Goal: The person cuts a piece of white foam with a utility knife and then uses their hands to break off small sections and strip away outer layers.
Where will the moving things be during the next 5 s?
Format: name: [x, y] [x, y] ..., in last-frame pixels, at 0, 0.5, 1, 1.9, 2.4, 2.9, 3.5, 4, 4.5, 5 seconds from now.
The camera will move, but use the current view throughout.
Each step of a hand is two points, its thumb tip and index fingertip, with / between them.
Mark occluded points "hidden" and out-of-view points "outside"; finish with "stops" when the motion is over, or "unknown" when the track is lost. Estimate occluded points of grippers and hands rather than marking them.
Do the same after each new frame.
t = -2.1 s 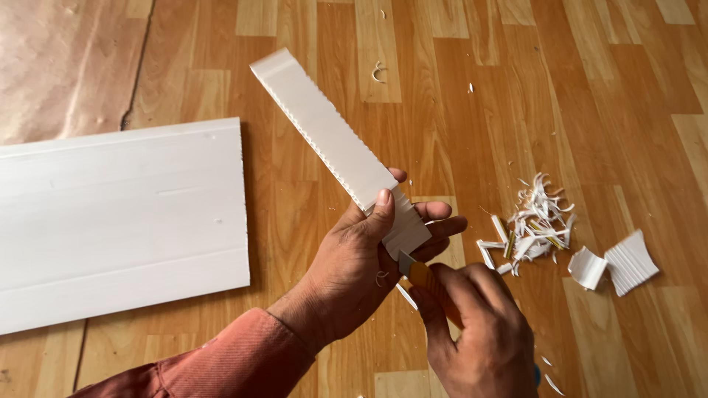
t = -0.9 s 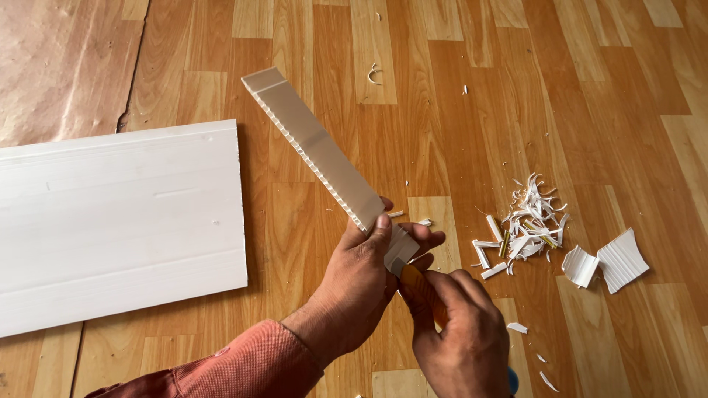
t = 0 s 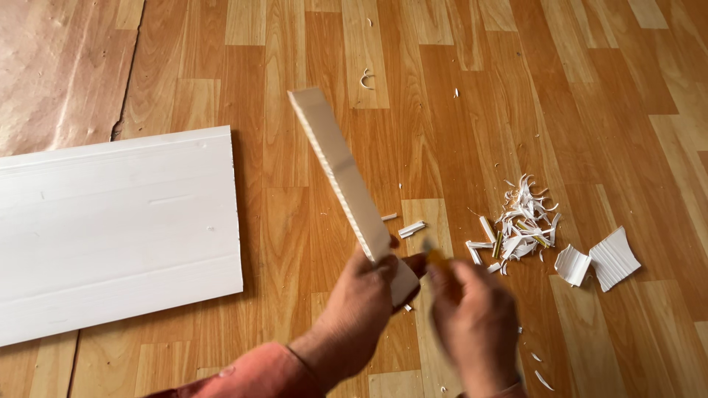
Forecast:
long white ribbed foam strip: [348, 190] [337, 182] [288, 198] [384, 224] [382, 268] [402, 282] [319, 210] [275, 281] stops
yellow and blue utility knife: [439, 263] [464, 314] [502, 301] [478, 291] [496, 301] [488, 319] [474, 327] [478, 320] [497, 348] [444, 333]
small white ribbed foam piece: hidden hidden hidden hidden hidden [460, 318] [440, 330] [450, 279] [381, 298] [404, 298]
left hand: [387, 260]/[401, 255] [395, 223]/[416, 219] [373, 213]/[375, 221] [400, 273]/[369, 270] [397, 290]/[415, 249] [418, 317]/[447, 266] [321, 164]/[341, 170] [391, 258]/[380, 223] [403, 288]/[380, 269] [409, 277]/[406, 281]
right hand: [432, 266]/[445, 273] [432, 275]/[428, 271] [473, 263]/[475, 258] [450, 269]/[450, 260] [483, 273]/[474, 265] [468, 287]/[453, 286] [457, 297]/[447, 300] [472, 268]/[466, 268] [509, 277]/[513, 287] [461, 276]/[441, 252]

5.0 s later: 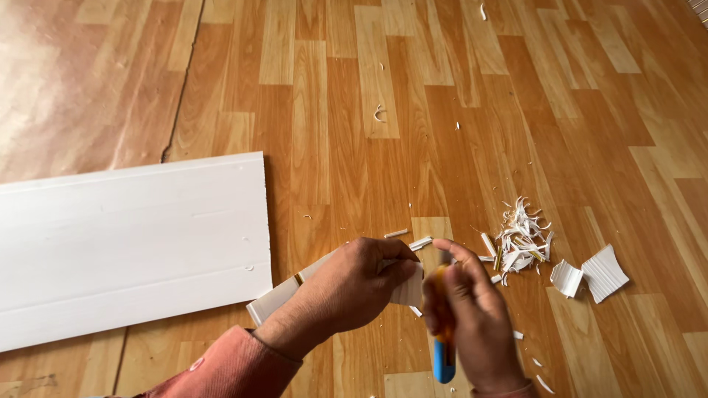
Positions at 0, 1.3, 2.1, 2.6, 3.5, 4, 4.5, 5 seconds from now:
yellow and blue utility knife: [442, 321] [438, 285] [431, 284] [423, 283] [423, 280] [417, 288] [419, 282] [474, 341]
small white ribbed foam piece: [408, 286] [404, 279] [399, 274] stops
left hand: [412, 267]/[410, 274] [411, 249]/[422, 277] [404, 245]/[408, 272] [400, 244]/[410, 266] [401, 246]/[409, 271] [395, 244]/[401, 266] [398, 248]/[405, 269] [392, 249]/[402, 269]
right hand: [456, 272]/[439, 254] [396, 306]/[423, 241] [388, 292]/[420, 234] [392, 291]/[415, 245] [379, 293]/[419, 238] [390, 286]/[406, 255] [386, 289]/[419, 249] [383, 284]/[409, 262]

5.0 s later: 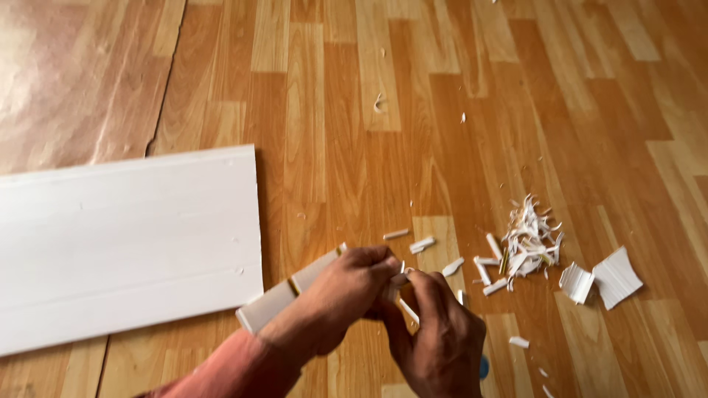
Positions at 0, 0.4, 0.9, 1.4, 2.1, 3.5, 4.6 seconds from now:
yellow and blue utility knife: [482, 365] [485, 372] [483, 371] [410, 283] [411, 283] [410, 273] [420, 289]
right hand: [382, 296]/[411, 273] [385, 299]/[421, 259] [384, 296]/[414, 266] [384, 301]/[418, 256] [376, 298]/[417, 249] [382, 296]/[423, 232] [386, 300]/[408, 249]

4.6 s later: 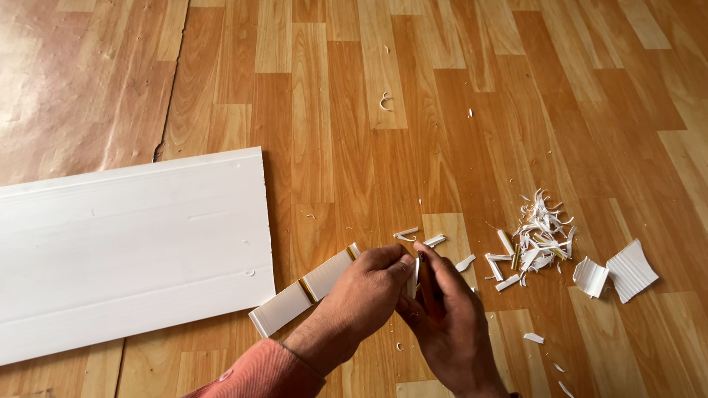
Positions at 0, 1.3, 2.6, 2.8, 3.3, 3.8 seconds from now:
yellow and blue utility knife: [431, 290] [427, 297] [426, 282] [421, 276] stops
right hand: [398, 301]/[418, 250] [390, 302]/[412, 247] [400, 293]/[430, 241] [399, 295]/[431, 238] [401, 291]/[434, 242] [396, 297]/[424, 244]

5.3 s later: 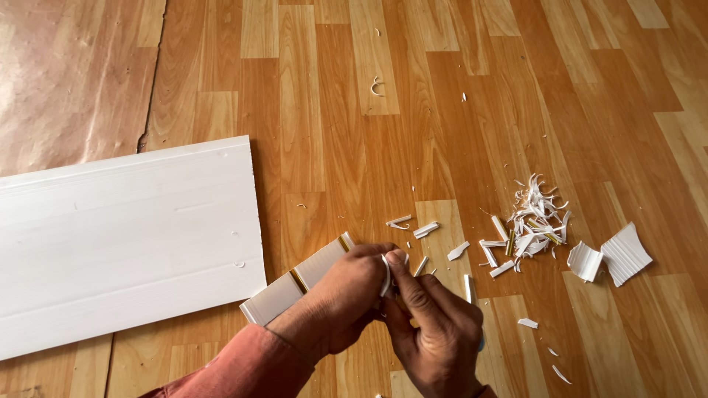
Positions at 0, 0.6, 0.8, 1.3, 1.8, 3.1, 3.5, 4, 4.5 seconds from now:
yellow and blue utility knife: [480, 341] [448, 256] [453, 253] [432, 264] [428, 260] [416, 283] [411, 295] stops
small white ribbed foam piece: [386, 275] [386, 256] [394, 266] [404, 274] [401, 271] [385, 255] [386, 265] [390, 273] [390, 273]
left hand: [393, 256]/[414, 258] [398, 256]/[394, 243] [393, 252]/[400, 237] [409, 249]/[408, 263] [408, 247]/[409, 260] [383, 220]/[387, 233] [389, 228]/[397, 255] [399, 240]/[406, 260] [399, 238]/[405, 255]
right hand: [385, 292]/[399, 251] [404, 302]/[457, 226] [443, 260]/[447, 228] [424, 269]/[419, 226] [420, 272]/[418, 224] [409, 289]/[419, 225] [397, 303]/[410, 225] [396, 305]/[396, 234] [398, 307]/[400, 235]

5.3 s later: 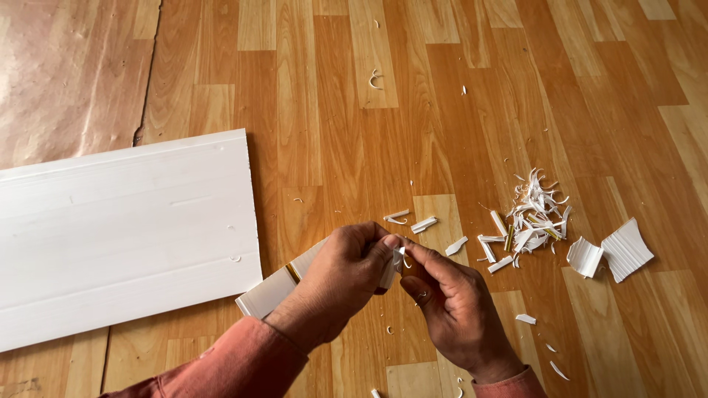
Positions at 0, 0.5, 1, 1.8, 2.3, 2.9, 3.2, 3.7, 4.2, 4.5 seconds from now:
yellow and blue utility knife: [416, 279] [408, 275] [414, 274] [429, 268] [411, 277] [419, 273] [413, 277] [426, 255] [409, 277] [419, 262]
small white ribbed foam piece: [392, 268] [387, 268] [396, 271] [377, 247] [391, 266] [378, 256] [391, 267] [400, 271] [387, 256] [392, 257]
left hand: [398, 236]/[402, 258] [391, 237]/[396, 257] [400, 237]/[401, 257] [377, 210]/[381, 232] [400, 231]/[401, 253] [384, 221]/[389, 243] [395, 231]/[399, 254] [410, 240]/[410, 262] [388, 229]/[382, 243] [389, 227]/[390, 243]
right hand: [406, 280]/[400, 243] [406, 286]/[397, 237] [407, 289]/[400, 238] [428, 275]/[416, 235] [403, 290]/[401, 228] [418, 276]/[417, 222] [402, 285]/[399, 226] [423, 262]/[411, 221] [398, 282]/[398, 225] [412, 263]/[410, 232]

